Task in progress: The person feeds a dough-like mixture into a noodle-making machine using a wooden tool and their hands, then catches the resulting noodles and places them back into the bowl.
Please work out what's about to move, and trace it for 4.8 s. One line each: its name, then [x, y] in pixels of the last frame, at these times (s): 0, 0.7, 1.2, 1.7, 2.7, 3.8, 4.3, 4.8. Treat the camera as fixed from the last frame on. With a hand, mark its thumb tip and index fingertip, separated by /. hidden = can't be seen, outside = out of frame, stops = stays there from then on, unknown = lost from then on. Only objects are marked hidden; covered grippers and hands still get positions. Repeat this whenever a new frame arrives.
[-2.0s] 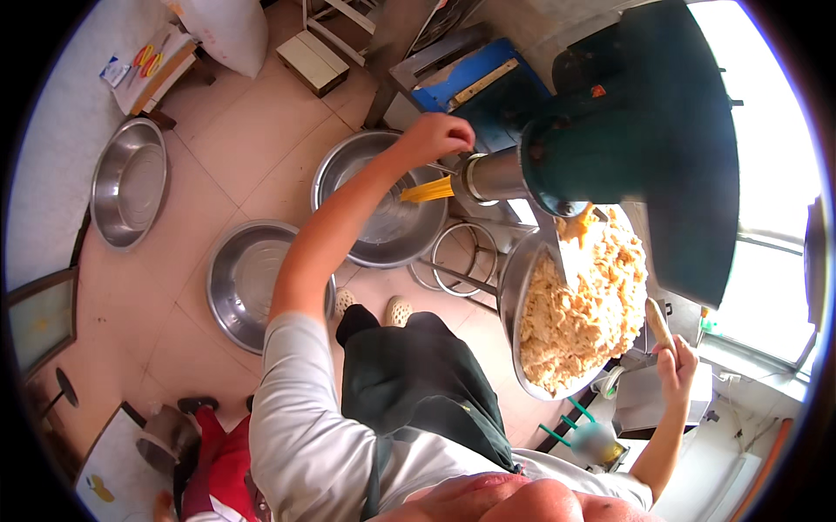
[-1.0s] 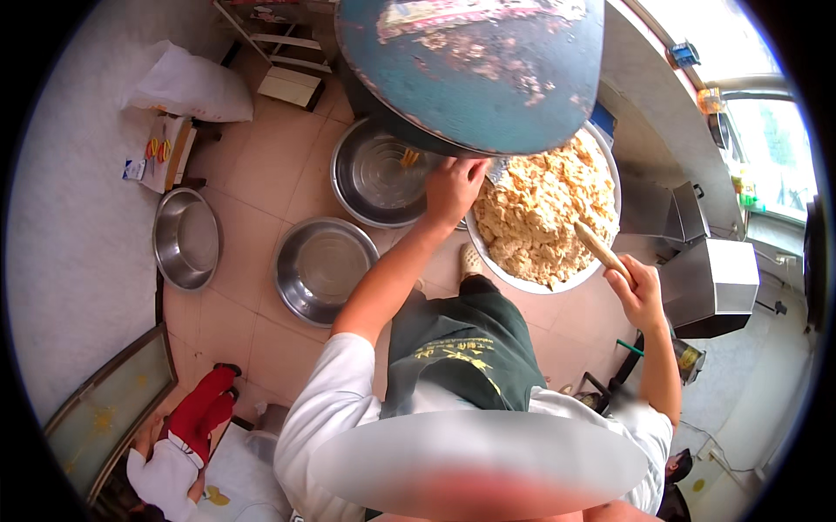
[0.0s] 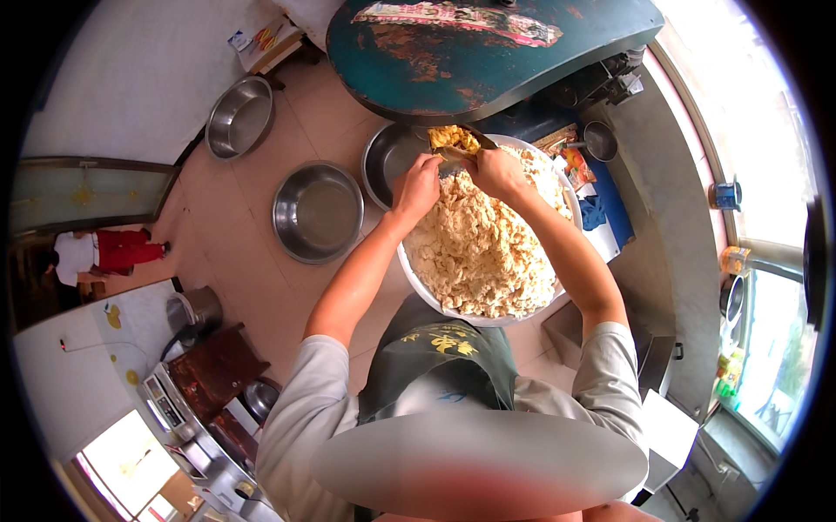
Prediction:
wooden stick: [461, 157] [495, 132] [464, 136] [470, 153] [494, 147] hidden hidden hidden
left hand: [438, 168]/[442, 160] [465, 152]/[468, 146] [460, 171]/[460, 158] [459, 187]/[470, 177] [475, 166]/[484, 172] [397, 135]/[399, 131] [448, 122]/[456, 122] [442, 118]/[444, 118]
right hand: [460, 156]/[468, 159] [489, 131]/[511, 140] [465, 137]/[477, 133] [463, 131]/[479, 130] [502, 156]/[516, 162] [481, 174]/[490, 168] [505, 236]/[509, 222] [488, 208]/[495, 198]

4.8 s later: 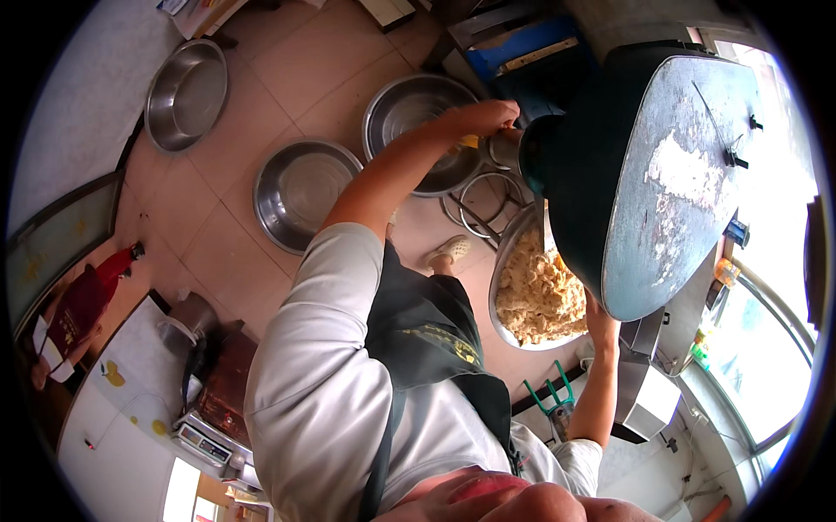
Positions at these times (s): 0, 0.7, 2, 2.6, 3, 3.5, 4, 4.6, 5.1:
wooden stick: hidden [598, 297] hidden [592, 222] [597, 247] [603, 282] [608, 318] [435, 281] [454, 188]
left hand: [506, 129]/[509, 129] [483, 135]/[484, 134] [512, 304]/[515, 293] [396, 185]/[396, 178] [420, 108]/[421, 105] [415, 146]/[417, 144] [551, 236]/[561, 228] [426, 176]/[422, 153] [454, 163]/[454, 161]
right hand: [589, 289]/[592, 274] [598, 300]/[600, 301] [581, 229]/[584, 215] [601, 245]/[606, 248] [621, 298]/[622, 305] [630, 329]/[635, 326] [608, 333]/[602, 339] [422, 292]/[424, 286] [436, 187]/[443, 187]

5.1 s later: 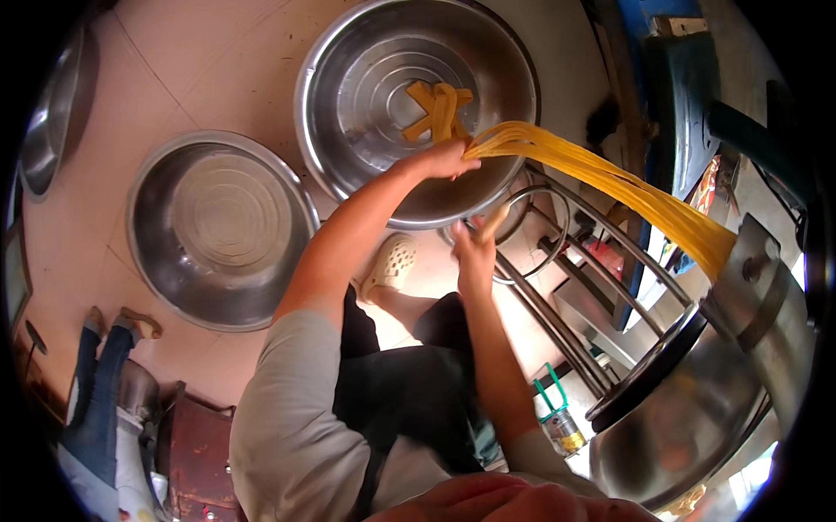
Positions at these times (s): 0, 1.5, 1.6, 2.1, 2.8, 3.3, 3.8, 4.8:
wooden stick: [490, 226] hidden hidden outside outside outside outside outside
bunch of yellow noodles: [503, 140] hidden hidden hidden [805, 274] hidden hidden hidden
left hand: [476, 164]/[473, 159] outside outside outside [720, 206]/[720, 189] [699, 269]/[692, 257] [625, 299]/[601, 253] unknown

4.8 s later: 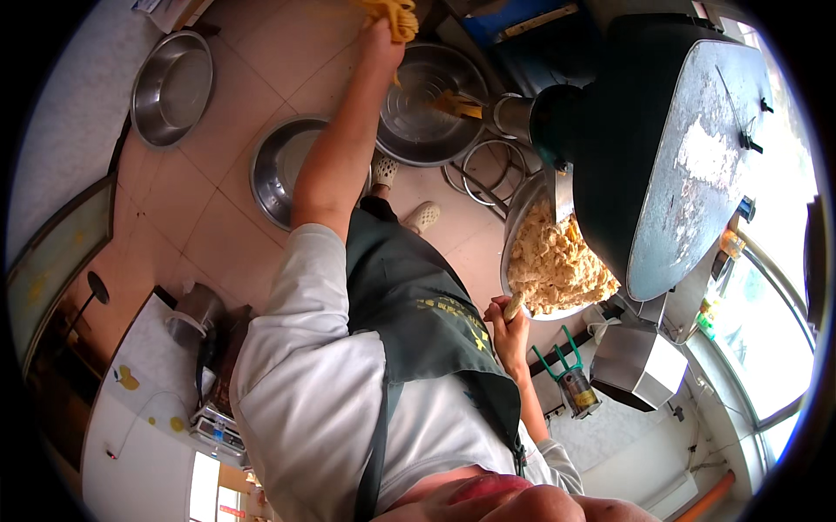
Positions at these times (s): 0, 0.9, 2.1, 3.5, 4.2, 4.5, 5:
wooden stick: [513, 307] [511, 316] [559, 355] [640, 284] [636, 241] [633, 221] [625, 184]
bunch of yellow noodles: [396, 17] [462, 135] [455, 189] [598, 264] [554, 234] [575, 246] [569, 240]
left hand: [410, 24]/[405, 17] [466, 160]/[465, 154] [458, 189]/[467, 156] [611, 220]/[604, 213] [542, 190]/[521, 178] [566, 201]/[552, 183] [559, 193]/[552, 192]
right hand: [493, 307]/[493, 304] [494, 316]/[496, 312] [545, 349]/[544, 345] [639, 296]/[645, 282] [575, 169]/[571, 161] [573, 171]/[575, 160] [634, 201]/[627, 191]

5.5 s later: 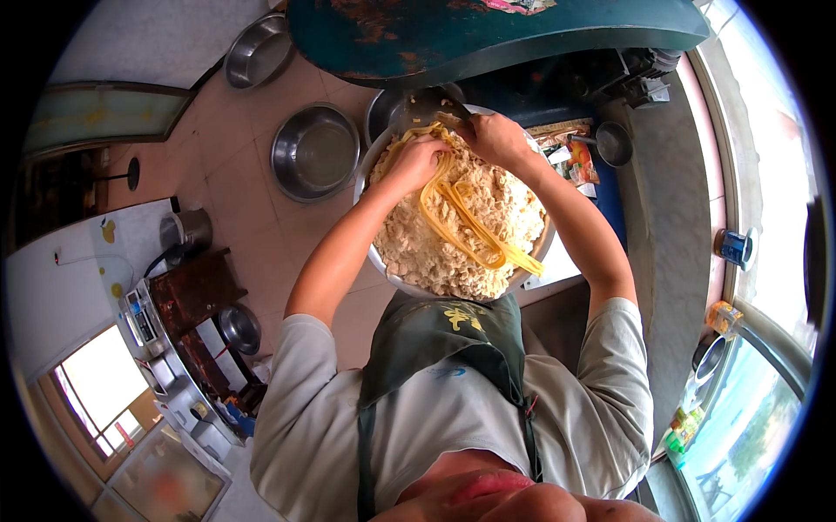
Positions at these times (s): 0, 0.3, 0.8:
wooden stick: [461, 114] [501, 124] [509, 129]
left hand: [432, 152]/[443, 147] [472, 159]/[478, 144] [500, 180]/[506, 164]
right hand: [464, 130]/[482, 135] [510, 138]/[517, 139] [513, 148]/[511, 151]

